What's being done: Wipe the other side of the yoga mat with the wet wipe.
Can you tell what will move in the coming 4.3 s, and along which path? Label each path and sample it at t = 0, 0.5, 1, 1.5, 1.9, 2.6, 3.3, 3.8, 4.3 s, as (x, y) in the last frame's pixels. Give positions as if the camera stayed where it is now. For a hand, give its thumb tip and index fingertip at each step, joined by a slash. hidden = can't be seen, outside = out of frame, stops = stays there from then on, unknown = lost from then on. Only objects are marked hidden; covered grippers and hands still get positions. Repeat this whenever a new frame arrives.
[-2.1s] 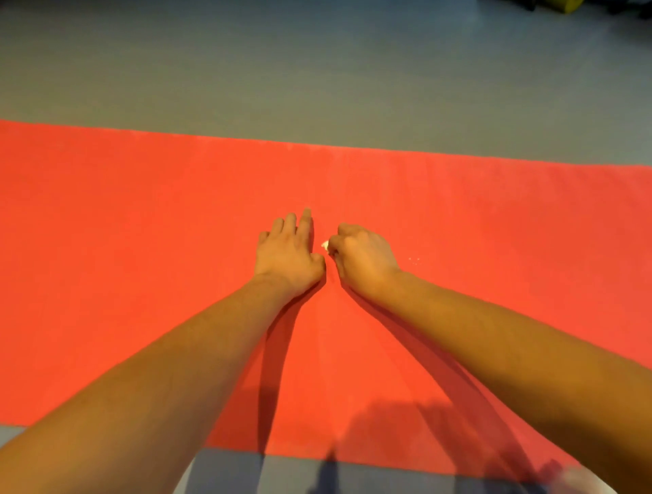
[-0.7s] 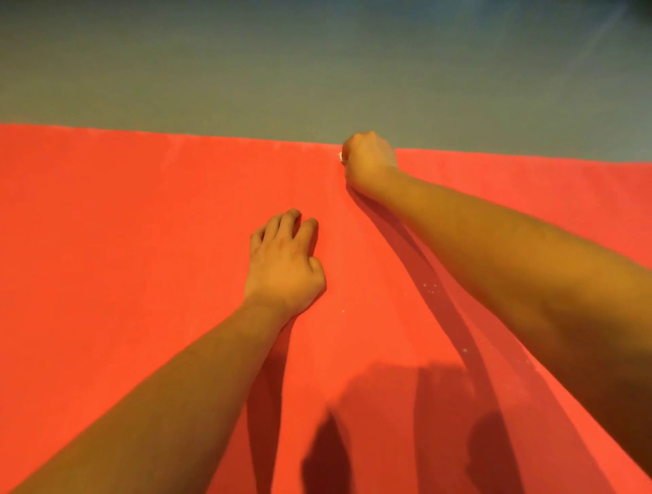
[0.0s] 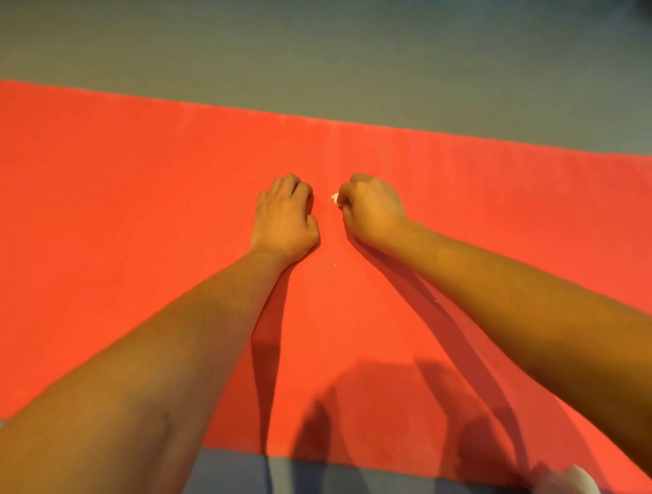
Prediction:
small white wet wipe: (335, 198) (333, 235) (330, 238) (328, 257) (330, 285) (332, 263) (325, 359) (333, 381) (336, 390)
left hand: (306, 219)/(307, 206) (307, 239)/(307, 234) (304, 296)/(304, 277) (302, 333)/(305, 294) (311, 331)/(312, 289) (309, 335)/(312, 290) (312, 339)/(312, 285) (317, 420)/(310, 307) (321, 415)/(312, 317)
right hand: (352, 208)/(344, 210) (349, 245)/(345, 246) (349, 249)/(342, 246) (344, 266)/(336, 265) (344, 288)/(343, 290) (346, 276)/(344, 274) (341, 374)/(342, 378) (352, 389)/(346, 385) (356, 403)/(349, 401)

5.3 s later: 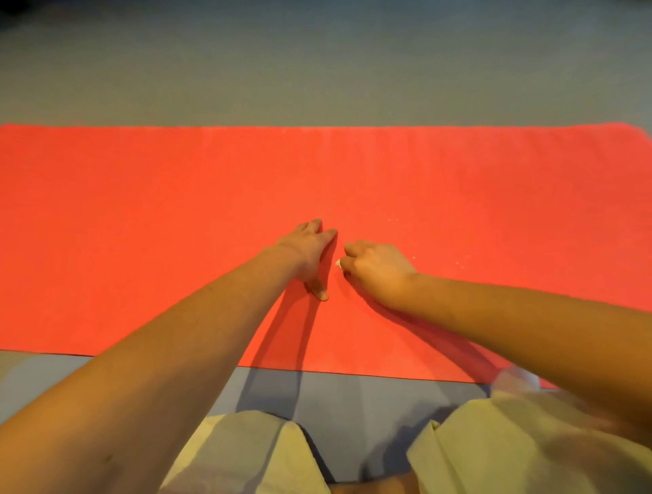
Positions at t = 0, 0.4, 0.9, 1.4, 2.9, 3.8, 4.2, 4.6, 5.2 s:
small white wet wipe: (339, 264) (344, 256) (352, 204) (356, 181) (361, 182) (367, 215) (370, 250) (370, 215) (370, 223)
left hand: (324, 304)/(331, 231) (332, 270)/(333, 225) (344, 233)/(335, 210) (347, 196)/(340, 193) (349, 199)/(343, 182) (342, 199)/(340, 197) (341, 208)/(343, 203) (346, 235)/(344, 224) (352, 267)/(349, 239)
right hand: (352, 273)/(354, 273) (357, 263)/(358, 265) (365, 212)/(359, 213) (365, 187)/(363, 188) (373, 189)/(371, 191) (377, 221)/(374, 223) (382, 258)/(385, 262) (384, 226)/(381, 225) (386, 229)/(384, 230)

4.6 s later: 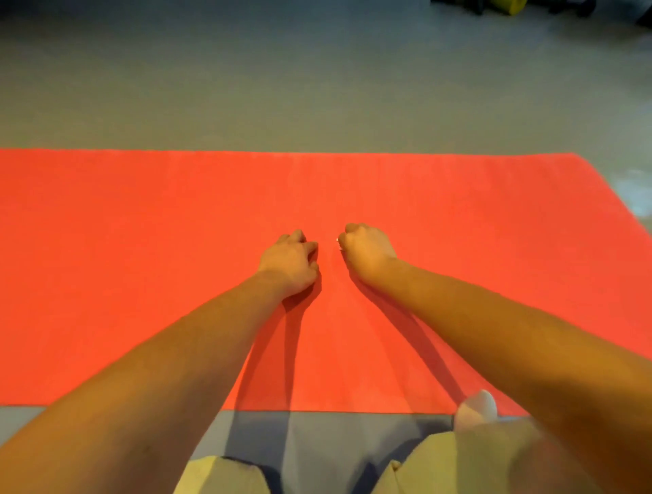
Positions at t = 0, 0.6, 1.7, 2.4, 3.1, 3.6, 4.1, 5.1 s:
small white wet wipe: (338, 242) (339, 251) (347, 395) (346, 353) (344, 284) (341, 294) (343, 276) (343, 158)
left hand: (314, 263)/(313, 251) (321, 296)/(318, 267) (329, 364)/(319, 320) (328, 357)/(324, 308) (332, 328)/(322, 264) (330, 314)/(324, 242) (336, 258)/(328, 250) (337, 240)/(334, 226)
right hand: (352, 254)/(349, 252) (354, 256)/(352, 257) (363, 395)/(356, 394) (355, 356)/(356, 354) (356, 291)/(351, 290) (356, 303)/(356, 304) (352, 282)/(354, 281) (355, 157)/(351, 156)

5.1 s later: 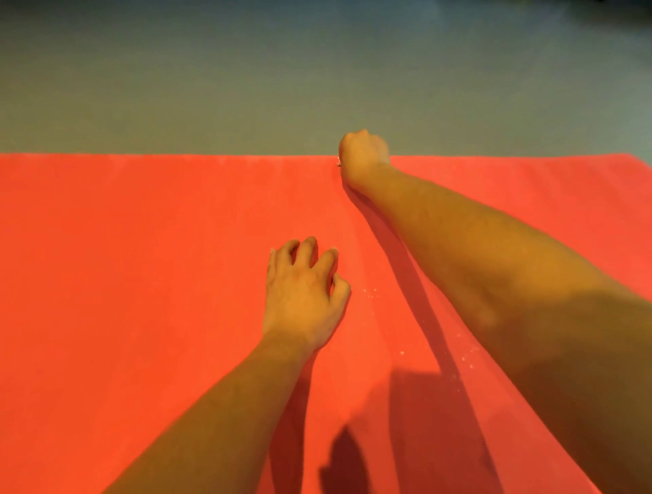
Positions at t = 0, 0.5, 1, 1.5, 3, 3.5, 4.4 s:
small white wet wipe: (339, 163) (346, 168) (350, 202) (357, 186) (344, 155) (345, 168) (353, 256)
right hand: (356, 161)/(350, 161) (359, 170)/(356, 169) (368, 210)/(363, 211) (372, 189)/(370, 191) (360, 162)/(349, 160) (361, 174)/(351, 173) (360, 256)/(359, 260)

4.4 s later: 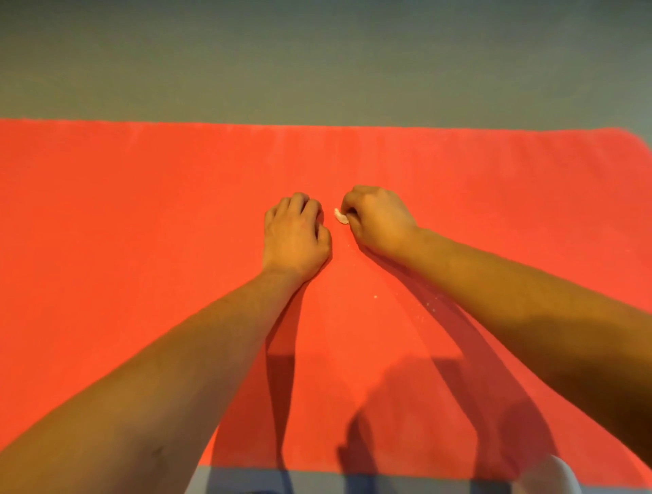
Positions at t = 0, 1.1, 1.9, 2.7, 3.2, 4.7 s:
small white wet wipe: (340, 216) (341, 230) (345, 248) (339, 242) (348, 417) (360, 313)
left hand: (317, 229)/(316, 223) (316, 227)/(315, 221) (318, 225)/(316, 220) (320, 234)/(318, 229) (340, 311)/(327, 276) (335, 371)/(341, 293)
right hand: (345, 216)/(346, 221) (355, 231)/(347, 236) (360, 252)/(353, 255) (350, 247)/(343, 247) (370, 425)/(360, 423) (373, 317)/(367, 316)

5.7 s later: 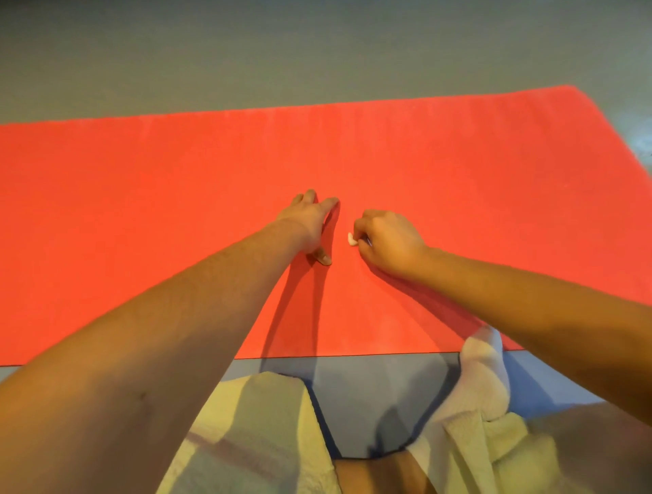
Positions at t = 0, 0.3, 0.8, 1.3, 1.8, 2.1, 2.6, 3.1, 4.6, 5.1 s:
small white wet wipe: (351, 239) (354, 240) (355, 226) (354, 223) (347, 205) (340, 149) (339, 113) (348, 101) (363, 180) (377, 264)
left hand: (331, 270)/(333, 200) (336, 257)/(336, 203) (335, 253)/(334, 191) (334, 251)/(334, 193) (332, 200)/(332, 198) (338, 188)/(336, 168) (342, 182)/(338, 162) (341, 181)/(337, 160) (337, 190)/(336, 187) (346, 220)/(344, 211)
right hand: (364, 241)/(358, 244) (367, 244)/(359, 248) (368, 231)/(360, 233) (366, 227)/(360, 228) (356, 204)/(351, 203) (348, 150)/(346, 147) (350, 116)/(344, 117) (358, 105)/(352, 104) (378, 184)/(369, 184) (394, 271)/(387, 271)

